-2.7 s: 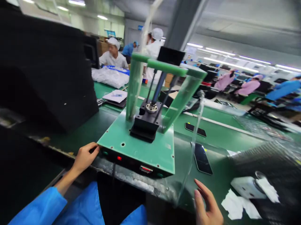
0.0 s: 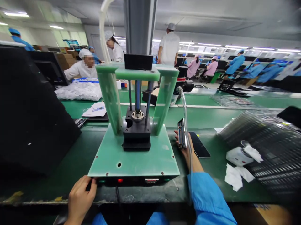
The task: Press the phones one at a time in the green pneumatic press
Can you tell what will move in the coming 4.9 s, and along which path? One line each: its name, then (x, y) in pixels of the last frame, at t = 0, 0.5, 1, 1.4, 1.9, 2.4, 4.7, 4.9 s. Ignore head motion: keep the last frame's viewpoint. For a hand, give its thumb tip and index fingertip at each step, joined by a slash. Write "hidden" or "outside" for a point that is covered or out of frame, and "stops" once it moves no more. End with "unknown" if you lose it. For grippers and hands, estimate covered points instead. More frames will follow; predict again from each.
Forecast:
black smartphone with yellow tab: hidden (178, 130) (173, 132) (173, 132) (172, 133) (173, 133) hidden (176, 139)

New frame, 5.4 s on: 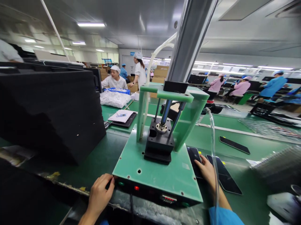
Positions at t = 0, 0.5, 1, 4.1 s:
black smartphone with yellow tab: (196, 162) (194, 161) (195, 161) (233, 218)
left hand: (114, 178)/(115, 180) (130, 176)/(134, 172) (154, 179)/(157, 160) (161, 148)/(162, 144)
right hand: (195, 159)/(197, 154) (196, 158)/(196, 153) (195, 158)/(195, 153) (242, 218)/(224, 192)

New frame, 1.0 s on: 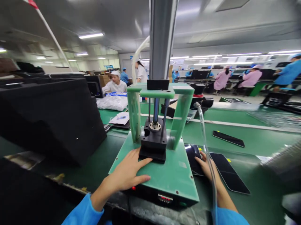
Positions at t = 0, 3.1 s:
black smartphone with yellow tab: (195, 159) (229, 218)
left hand: (148, 178)/(152, 159) (154, 147)/(157, 143)
right hand: (195, 156)/(196, 151) (238, 216)/(220, 189)

